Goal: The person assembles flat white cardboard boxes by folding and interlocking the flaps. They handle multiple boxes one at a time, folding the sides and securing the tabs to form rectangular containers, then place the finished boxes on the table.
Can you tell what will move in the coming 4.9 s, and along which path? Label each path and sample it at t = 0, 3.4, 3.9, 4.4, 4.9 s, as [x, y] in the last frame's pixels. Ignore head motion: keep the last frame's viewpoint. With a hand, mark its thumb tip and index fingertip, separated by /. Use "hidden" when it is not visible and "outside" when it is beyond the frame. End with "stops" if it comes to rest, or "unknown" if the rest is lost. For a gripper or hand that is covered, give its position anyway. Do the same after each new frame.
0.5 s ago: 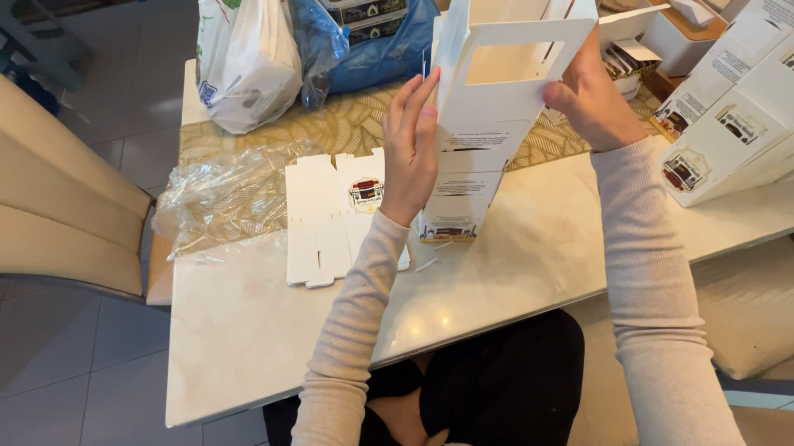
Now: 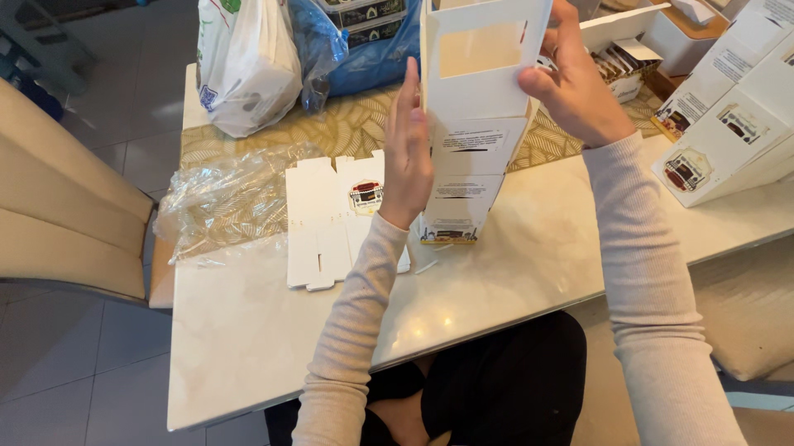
assembled white cardboard box: hidden outside outside [506, 2] [489, 12]
left hand: [417, 113]/[412, 65] outside outside outside outside

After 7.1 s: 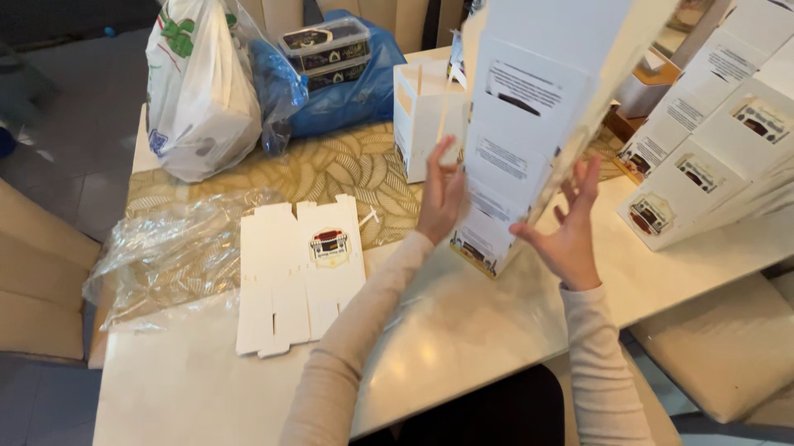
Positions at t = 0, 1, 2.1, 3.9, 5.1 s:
stack of nested white boxes: [515, 161] [541, 162] [567, 130] [538, 127] [527, 150]
assembled white cardboard box: [552, 62] [591, 89] [627, 42] [589, 6] [568, 54]
assembled white cardboard box: [428, 120] [428, 120] [429, 93] outside outside
left hand: [461, 177]/[449, 142] [518, 203]/[491, 123] [426, 97]/[418, 94] outside outside
right hand: [507, 225]/[602, 152] [585, 163]/[608, 107] [623, 168]/[657, 148] outside outside

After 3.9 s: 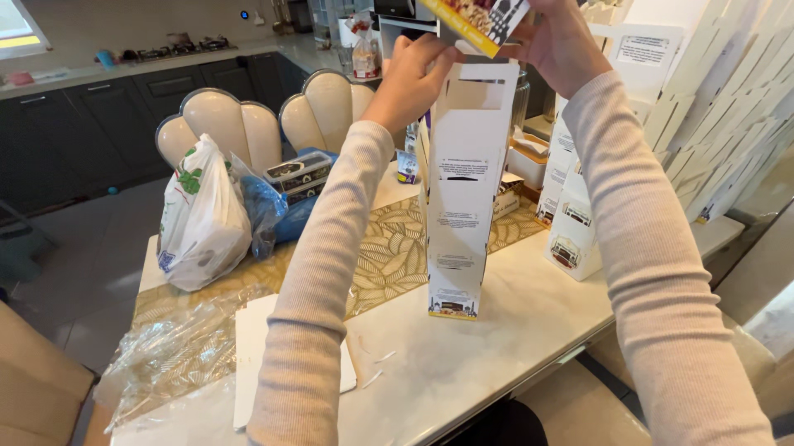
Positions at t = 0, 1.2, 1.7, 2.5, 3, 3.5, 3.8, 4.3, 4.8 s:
stack of nested white boxes: [462, 204] [457, 221] [450, 214] [445, 210] [446, 202] [461, 203] [470, 203] [474, 206] [484, 207]
assembled white cardboard box: [469, 130] [466, 157] [452, 145] [440, 172] [440, 170] [461, 185] [472, 184] [479, 189] [488, 193]
assembled white cardboard box: [481, 20] [469, 63] [455, 66] [439, 103] [440, 105] [464, 117] [475, 115] [489, 123] [503, 121]
left hand: [451, 59]/[458, 61] [440, 130]/[401, 96] [415, 95]/[390, 95] [393, 76]/[371, 57] [409, 119]/[396, 90] [422, 82]/[424, 73] [402, 103]/[397, 76] [474, 191]/[437, 141] [463, 277]/[443, 247]
right hand: outside [516, 27]/[507, 29] [496, 84]/[495, 53] [497, 77]/[504, 75] [500, 130]/[486, 103] [515, 64]/[500, 78] [537, 74]/[507, 87] [522, 159]/[503, 138] [485, 296]/[504, 249]

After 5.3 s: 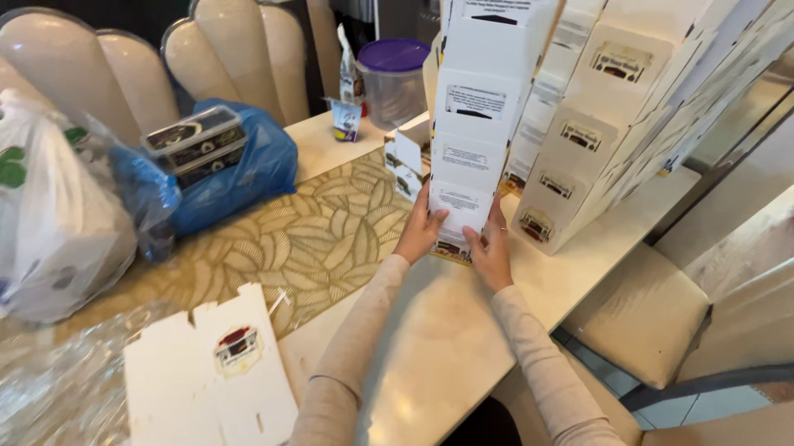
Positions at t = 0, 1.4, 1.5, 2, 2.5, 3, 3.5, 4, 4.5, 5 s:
stack of nested white boxes: [474, 136] [516, 96] [515, 98] [407, 231] stops
assembled white cardboard box: [478, 99] [542, 47] [541, 48] [542, 51] hidden hidden hidden hidden hidden hidden
foldable white cardboard box blank: [208, 378] [208, 378] [208, 378] [208, 378] [208, 378] [215, 335] [189, 348] [171, 346] [219, 343] [228, 352]
left hand: [449, 209]/[434, 177] [490, 214]/[491, 171] [492, 215]/[490, 173] [460, 227]/[464, 210] [345, 277]/[336, 257] [188, 347]/[149, 347] [150, 361]/[152, 355] [166, 366]/[184, 331] [206, 359]/[200, 342] [190, 357]/[217, 336]
right hand: [463, 224]/[496, 188] [491, 212]/[521, 179] [491, 213]/[520, 180] [475, 212]/[478, 198] [334, 270]/[329, 254] [255, 320]/[265, 301] [243, 317]/[258, 297] [186, 376]/[188, 319] [240, 312]/[231, 327] [245, 303]/[239, 315]

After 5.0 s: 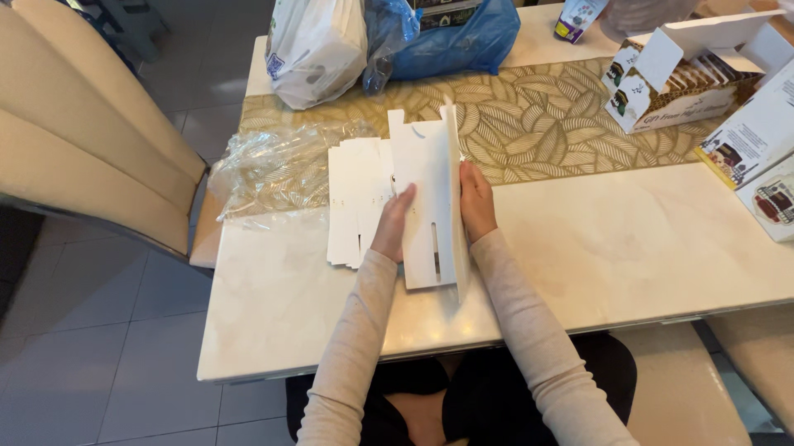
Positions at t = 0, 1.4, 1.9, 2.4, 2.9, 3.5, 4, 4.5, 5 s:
foldable white cardboard box blank: [434, 196] [423, 145] [438, 165] [413, 127] [413, 128] [426, 146] [397, 141] [382, 132] [382, 146]
left hand: [406, 184]/[425, 181] [414, 155]/[334, 123] [435, 129]/[397, 72] [387, 96]/[416, 74] [395, 104]/[424, 88] [412, 138]/[435, 130] [332, 112]/[349, 141] [284, 144]/[319, 158] [276, 120]/[303, 140]
right hand: [463, 161]/[449, 172] [455, 164]/[477, 133] [461, 198]/[424, 109] [405, 192]/[406, 148] [412, 197]/[414, 165] [443, 182]/[437, 163] [439, 187]/[439, 172] [433, 184]/[434, 161] [424, 195]/[421, 171]

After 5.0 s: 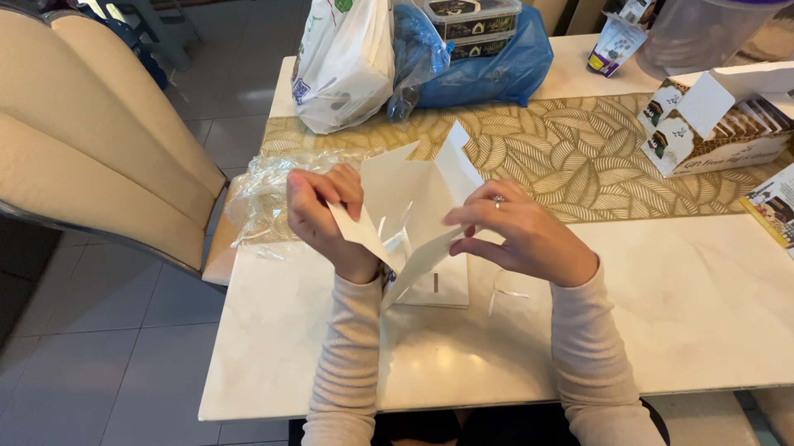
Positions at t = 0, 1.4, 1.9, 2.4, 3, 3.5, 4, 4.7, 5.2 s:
foldable white cardboard box blank: [416, 211] [475, 146] [479, 144] [481, 151] [487, 159] [486, 188] [482, 189] [495, 174] [485, 161]
left hand: [305, 176]/[332, 196] [462, 220]/[414, 121] [473, 215]/[421, 121] [462, 216]/[401, 120] [484, 220]/[419, 118] [482, 250]/[458, 135] [500, 241]/[512, 158] [475, 238]/[476, 165] [477, 213]/[458, 143]
right hand: [454, 254]/[453, 230] [517, 156]/[537, 146] [469, 203]/[469, 190] [507, 178]/[519, 180] [479, 208]/[481, 203] [491, 249]/[490, 181] [521, 156]/[531, 129] [530, 192]/[539, 177] [491, 180]/[500, 175]

